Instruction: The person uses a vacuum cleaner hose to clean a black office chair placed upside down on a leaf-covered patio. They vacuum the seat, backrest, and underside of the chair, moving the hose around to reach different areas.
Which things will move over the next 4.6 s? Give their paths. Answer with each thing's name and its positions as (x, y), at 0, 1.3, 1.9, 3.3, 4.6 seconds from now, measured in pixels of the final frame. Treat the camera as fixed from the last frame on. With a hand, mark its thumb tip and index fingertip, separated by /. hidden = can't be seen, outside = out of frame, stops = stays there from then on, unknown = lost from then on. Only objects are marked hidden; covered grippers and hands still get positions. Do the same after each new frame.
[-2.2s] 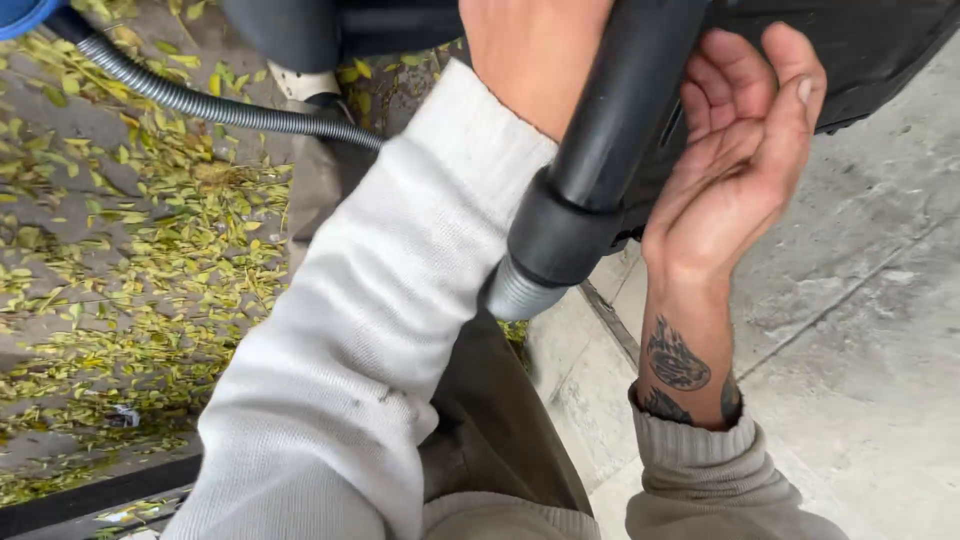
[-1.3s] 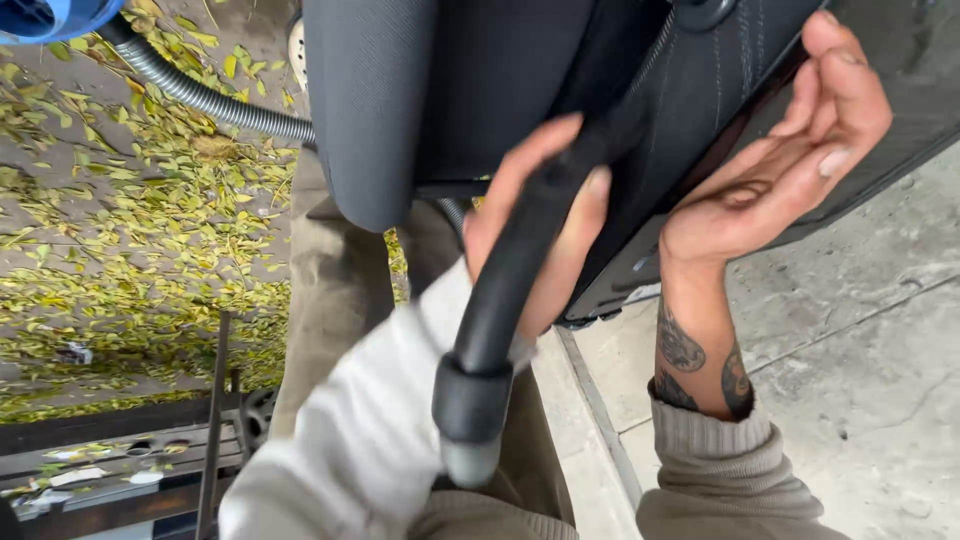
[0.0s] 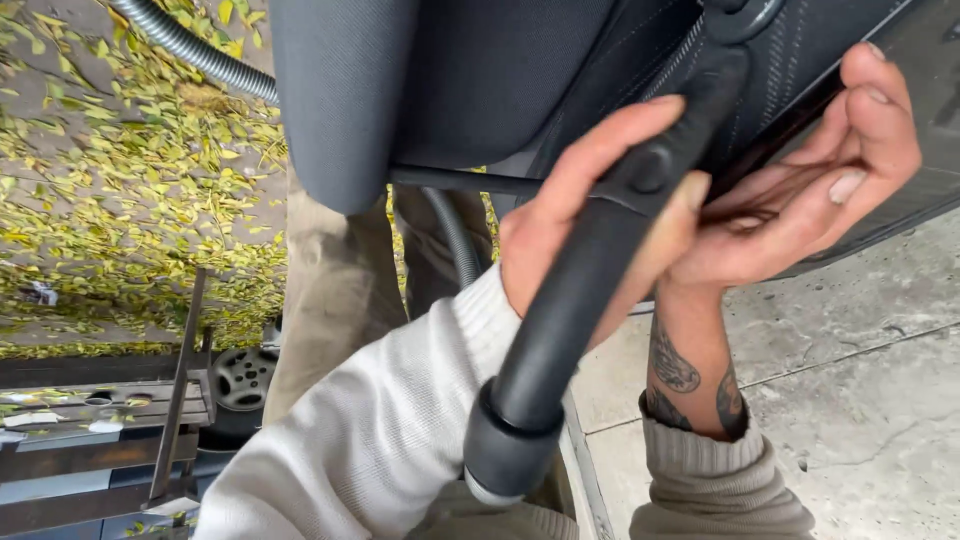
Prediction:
grey vacuum hose with black handle nozzle: (582, 285) (627, 296) (525, 263) (544, 230) (438, 311)
left hand: (695, 200)/(661, 104) (728, 191)/(663, 145) (658, 149)/(613, 95) (627, 138)/(592, 67) (529, 238)/(495, 190)
right hand: (870, 188)/(852, 99) (847, 154)/(864, 70) (853, 136)/(855, 57) (869, 133)/(878, 56) (884, 134)/(897, 43)

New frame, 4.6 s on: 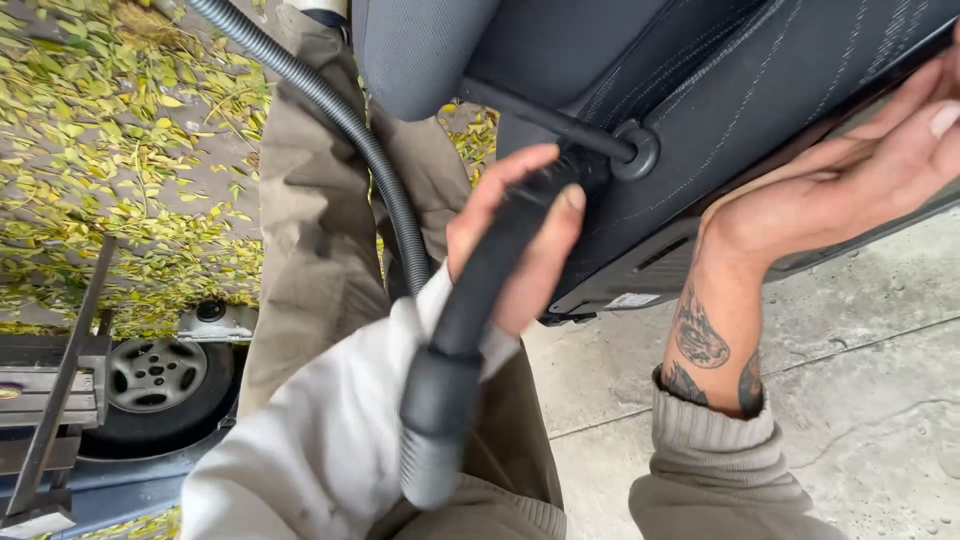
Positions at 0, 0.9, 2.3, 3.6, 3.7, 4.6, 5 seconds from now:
grey vacuum hose with black handle nozzle: (480, 285) (785, 304) (916, 120) outside outside outside (890, 13)
left hand: (580, 216)/(548, 166) (828, 215)/(930, 175) outside outside outside outside outside
right hand: (938, 133)/(955, 52) outside unknown

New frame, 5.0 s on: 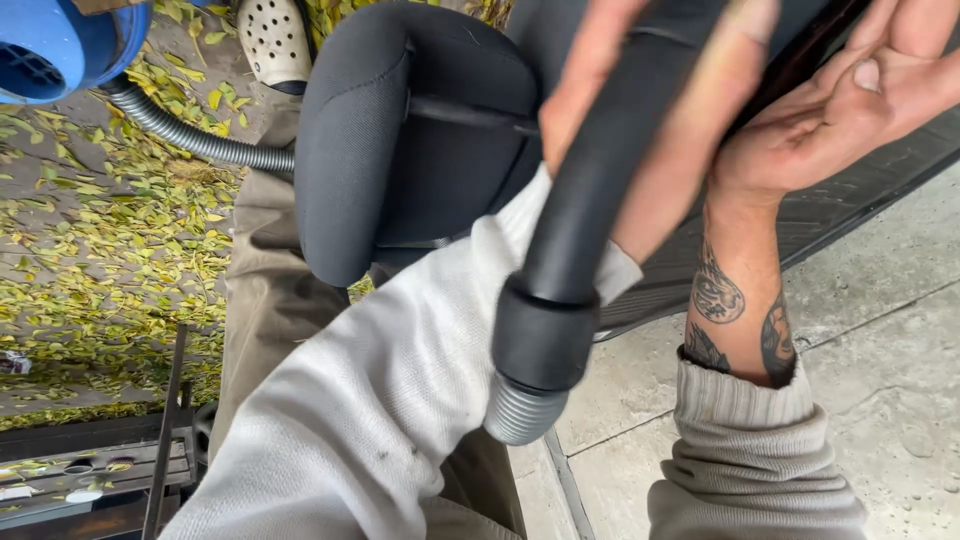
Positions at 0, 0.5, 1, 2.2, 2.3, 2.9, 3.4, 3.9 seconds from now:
grey vacuum hose with black handle nozzle: (597, 172) (523, 141) (533, 244) (568, 136) (591, 163) (671, 192) (797, 73) outside
left hand: (732, 25)/(685, 13) (609, 86)/(582, 40) (628, 152)/(583, 91) (683, 63)/outside (697, 43)/outside (807, 59)/outside outside outside
right hand: (851, 81)/outside (830, 73)/(893, 30) (838, 67)/outside (831, 81)/(944, 6) (848, 71)/outside (862, 87)/outside (904, 68)/outside (897, 33)/outside

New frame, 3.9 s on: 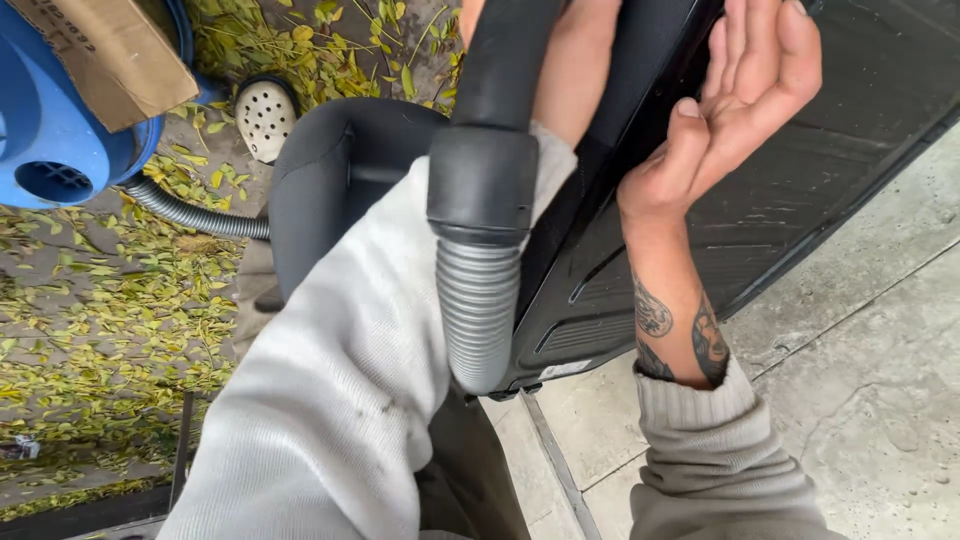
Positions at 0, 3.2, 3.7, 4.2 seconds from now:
grey vacuum hose with black handle nozzle: (498, 75) (602, 293) (590, 446) outside
left hand: outside (605, 232)/(648, 202) (585, 399)/(626, 380) outside

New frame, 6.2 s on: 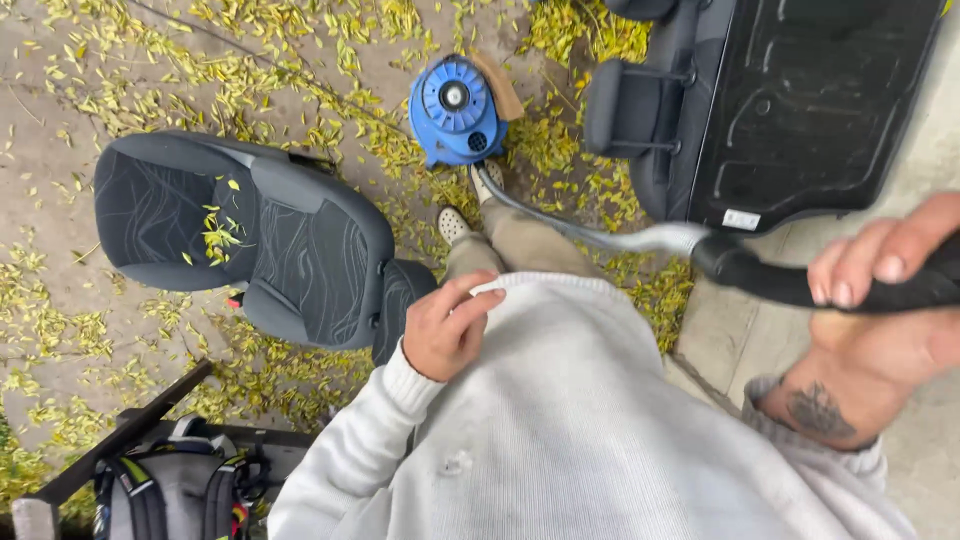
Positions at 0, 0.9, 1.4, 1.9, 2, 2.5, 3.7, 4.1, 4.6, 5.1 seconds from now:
grey vacuum hose with black handle nozzle: (810, 288) outside outside (783, 131) (780, 68) outside (736, 66) (732, 85) (732, 77) (739, 45)
left hand: (480, 311)/(498, 301) (641, 189)/(617, 138) (763, 172)/(813, 87) (683, 167)/(732, 96) (681, 128)/(724, 63) outside (697, 43)/(737, 49) (692, 58)/(726, 72) (709, 38)/(737, 56) (699, 21)/(731, 26)
right hand: outside/(901, 266) outside outside (901, 95)/(884, 80) (914, 53)/(885, 23) (788, 45)/(770, 35) (750, 87)/(748, 86) (747, 96)/(740, 98) (736, 94)/(734, 98) (757, 48)/(755, 60)

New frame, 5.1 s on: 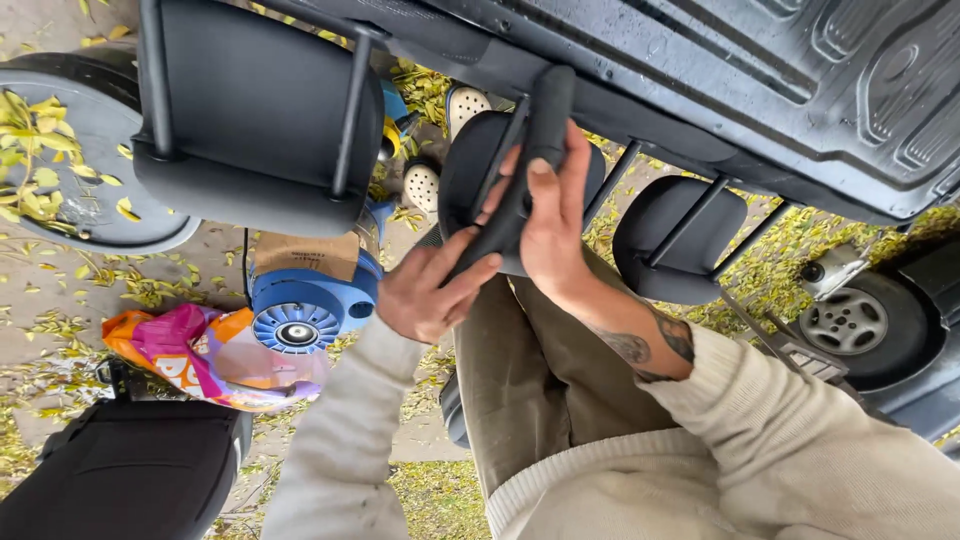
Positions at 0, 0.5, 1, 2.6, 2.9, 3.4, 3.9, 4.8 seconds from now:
grey vacuum hose with black handle nozzle: (519, 195) (428, 147) (532, 162) (145, 57) (105, 68) outside outside (351, 5)
left hand: (467, 277)/(491, 252) (426, 222)/(409, 170) (496, 241)/(513, 197) (215, 97)/(138, 30) (165, 80)/(85, 18) outside outside outside
right hand: (535, 161)/(550, 115) (431, 142)/(450, 86) (637, 130)/(656, 94) (557, 81)/(560, 34) (518, 44)/outside outside outside outside

